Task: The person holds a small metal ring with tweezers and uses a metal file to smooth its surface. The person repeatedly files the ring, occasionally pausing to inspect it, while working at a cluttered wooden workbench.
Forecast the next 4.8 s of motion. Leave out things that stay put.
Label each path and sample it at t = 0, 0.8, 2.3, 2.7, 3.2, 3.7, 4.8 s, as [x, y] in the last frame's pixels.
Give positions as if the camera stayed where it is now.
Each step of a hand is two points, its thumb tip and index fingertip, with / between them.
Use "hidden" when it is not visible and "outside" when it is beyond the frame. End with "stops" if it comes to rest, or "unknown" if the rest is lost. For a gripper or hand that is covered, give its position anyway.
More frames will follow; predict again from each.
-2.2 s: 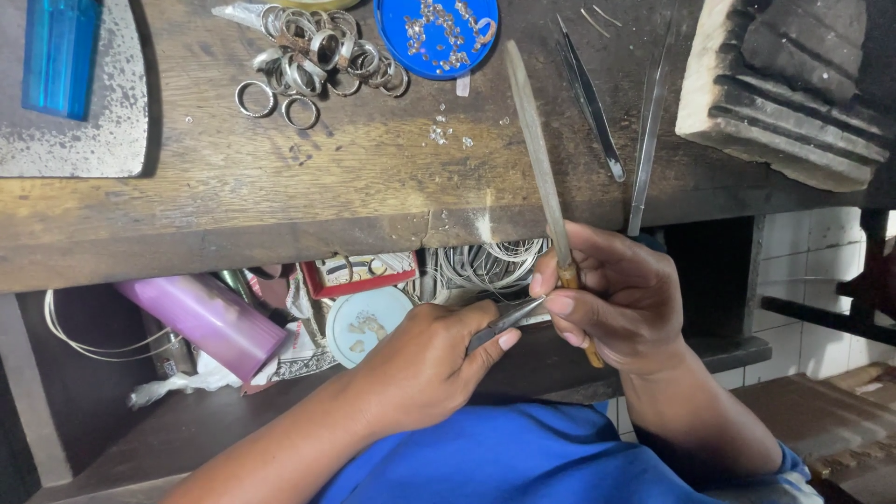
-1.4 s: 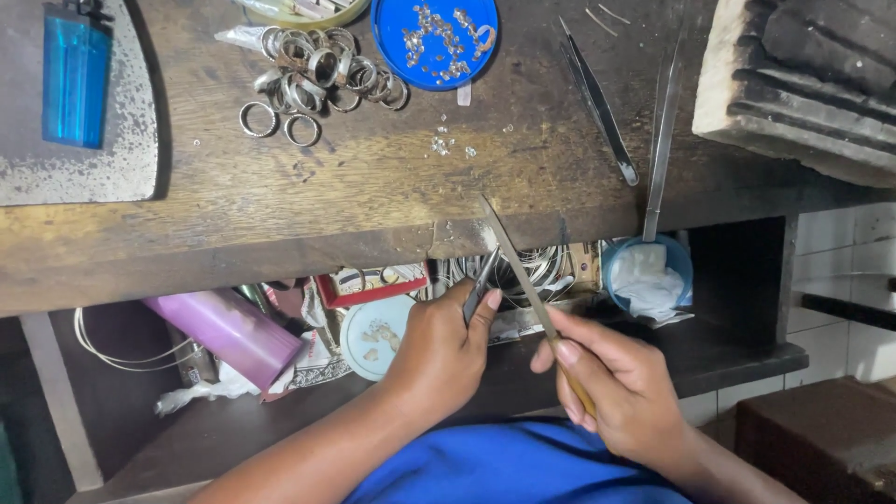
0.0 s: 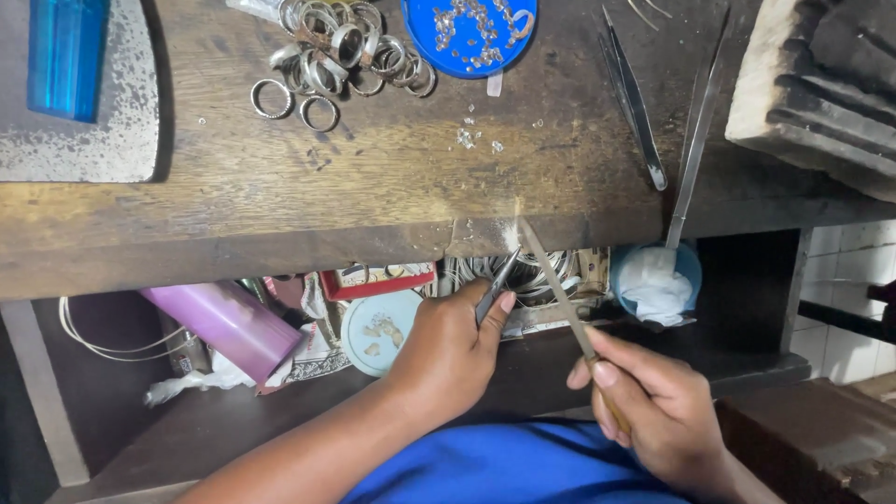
metal file with wooden handle: [571, 318] [555, 227] [584, 217] [582, 264] [579, 300] [565, 290] [536, 232]
dark metal plier-like tweezers: [494, 288] [519, 348] [518, 353] [486, 293] [479, 282] stops
tiny silver ring piece: [519, 249] [573, 330] [575, 337] [523, 263] [517, 254] stops
left hand: [508, 296]/[496, 317] [531, 370]/[535, 351] [532, 373]/[511, 368] [503, 304]/[468, 337] [490, 293]/[470, 311] [490, 291]/[466, 317] [488, 293]/[457, 319]
right hand: [600, 374]/[586, 324] [579, 342]/[589, 259] [571, 344]/[597, 264] [616, 337]/[609, 278] [627, 340]/[598, 298] [610, 333]/[584, 290] [598, 287]/[572, 241]

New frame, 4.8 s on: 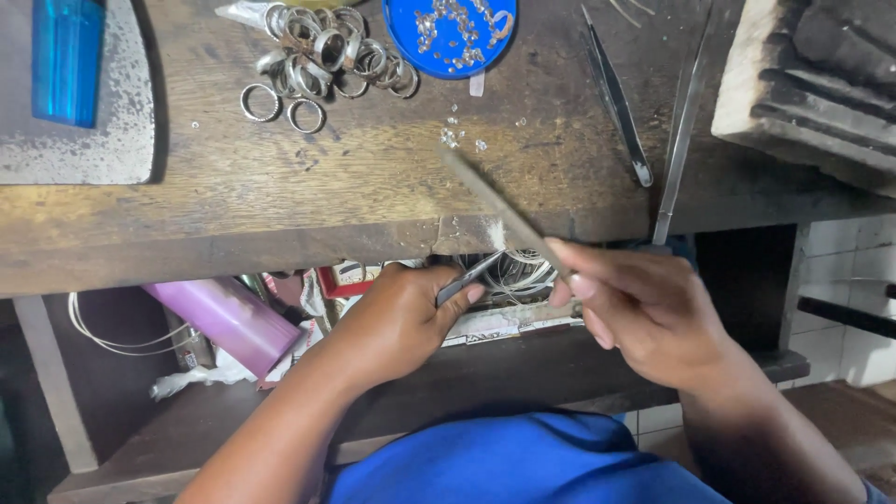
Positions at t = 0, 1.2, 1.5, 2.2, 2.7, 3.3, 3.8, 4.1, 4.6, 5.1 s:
metal file with wooden handle: [521, 231] [526, 205] [520, 199] [564, 313] [556, 305] [532, 274] [547, 296] [550, 300] [564, 283] [535, 281]
dark metal plier-like tweezers: [466, 280] [491, 333] [488, 321] [471, 282] stops
tiny silver ring piece: [503, 251] [543, 318] [537, 305] [507, 255] stops
left hand: [478, 291]/[449, 317] [505, 351]/[465, 358] [500, 336]/[465, 347] [477, 290]/[455, 308] [476, 289]/[463, 298] [476, 288]/[460, 302] [477, 289]/[466, 299] [475, 289]/[462, 304] [476, 290]/[459, 306] [475, 290]/[463, 300]
right hand: [581, 284]/[556, 239] [538, 325]/[561, 253] [537, 314]/[563, 242] [606, 358]/[581, 315] [594, 351]/[571, 308] [568, 321]/[549, 276] [583, 346]/[562, 302] [586, 352]/[567, 308] [602, 338]/[586, 291] [572, 337]/[554, 292]

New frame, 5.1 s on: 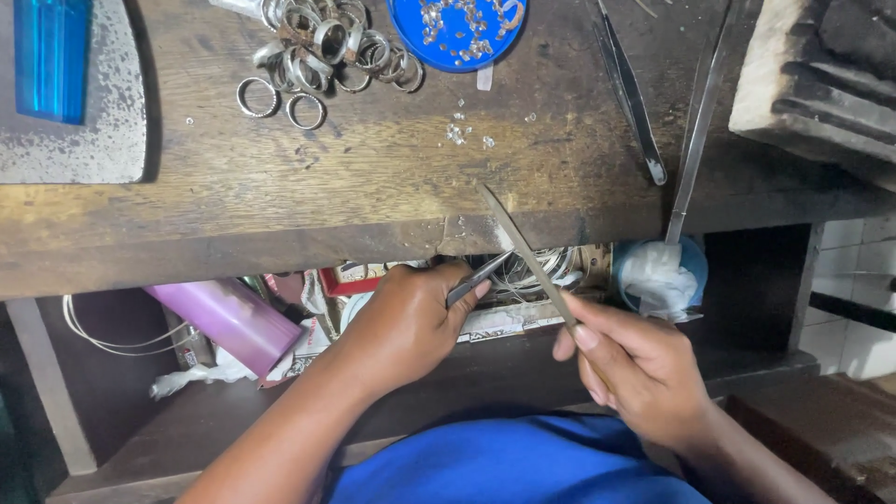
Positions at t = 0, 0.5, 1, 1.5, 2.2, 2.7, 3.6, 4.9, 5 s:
metal file with wooden handle: [543, 280] [555, 180] [559, 161] [524, 223] [540, 195] [556, 206] [566, 312] [520, 218] [519, 216]
dark metal plier-like tweezers: [476, 279] [479, 285] [491, 318] [498, 336] [499, 338] [474, 286] [473, 279] [495, 335] [494, 335]
tiny silver ring piece: [512, 251] [519, 259] [538, 303] [550, 326] [552, 325] [514, 254] [507, 250] [549, 322] [549, 320]
left hand: [482, 288]/[468, 298] [490, 296]/[467, 315] [470, 335]/[468, 327] [511, 353]/[477, 354] [516, 358]/[481, 354] [488, 299]/[457, 326] [488, 288]/[468, 310] [514, 357]/[470, 358] [513, 356]/[470, 357]
right hand: [582, 338]/[564, 292] [605, 286]/[603, 226] [582, 298]/[601, 214] [553, 329]/[572, 256] [549, 331]/[583, 252] [573, 314]/[593, 240] [602, 361]/[578, 314] [545, 324]/[573, 263] [543, 324]/[569, 262]

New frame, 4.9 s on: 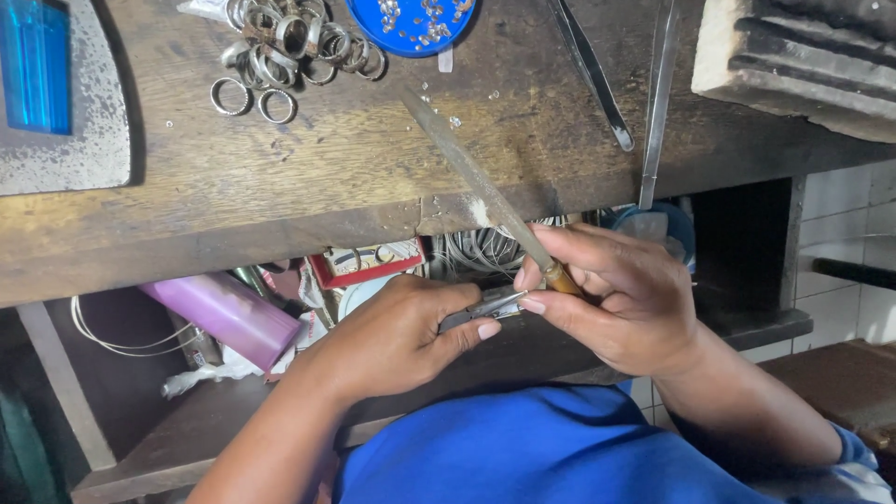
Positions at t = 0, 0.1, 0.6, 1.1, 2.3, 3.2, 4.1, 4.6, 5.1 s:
metal file with wooden handle: [489, 195] [488, 193] [534, 240] [522, 255] [549, 235] [504, 219] [487, 177] [489, 198] [493, 193]
dark metal plier-like tweezers: [477, 311] [477, 311] [453, 262] [458, 261] [460, 259] [454, 261] [472, 302] stops
tiny silver ring piece: [526, 293] [526, 292] [486, 231] [489, 232] [491, 230] [487, 229] [520, 282] stops
left hand: [496, 330]/[457, 335] [495, 329]/[456, 335] [465, 270]/[436, 296] [465, 269]/[446, 293] [467, 269]/[448, 293] [467, 270]/[441, 297] [449, 319]/[450, 310] [478, 321]/[455, 322] [477, 322]/[452, 321]
right hand: [522, 296]/[540, 232] [521, 295]/[536, 231] [566, 303]/[550, 246] [563, 297]/[533, 254] [590, 287]/[575, 242] [550, 267]/[526, 223] [533, 285]/[536, 209] [523, 286]/[543, 227] [518, 291]/[538, 224]

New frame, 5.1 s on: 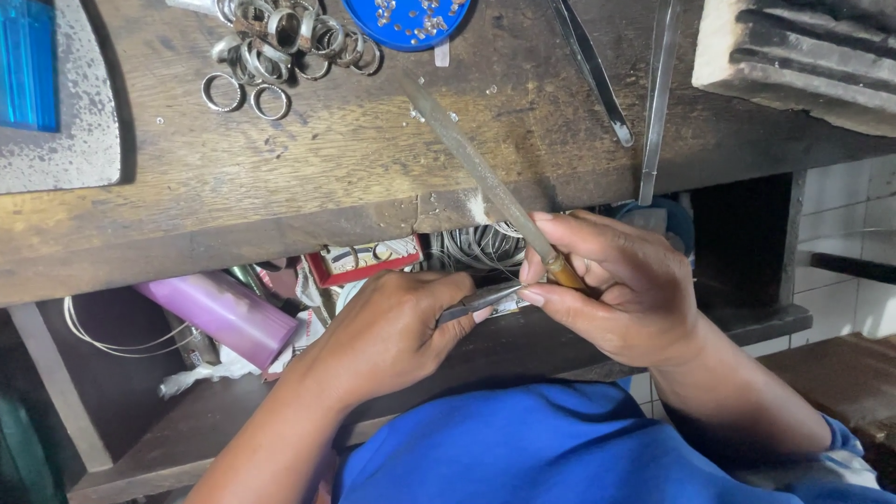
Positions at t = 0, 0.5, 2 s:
metal file with wooden handle: [493, 188] [500, 171] [508, 199]
dark metal plier-like tweezers: [475, 302] [468, 280] [470, 290]
tiny silver ring piece: [522, 284] [509, 256] [513, 265]
left hand: [477, 319]/[451, 318] [470, 294]/[445, 303] [488, 301]/[454, 322]
right hand: [519, 287]/[539, 218] [522, 274]/[547, 196] [531, 284]/[536, 197]

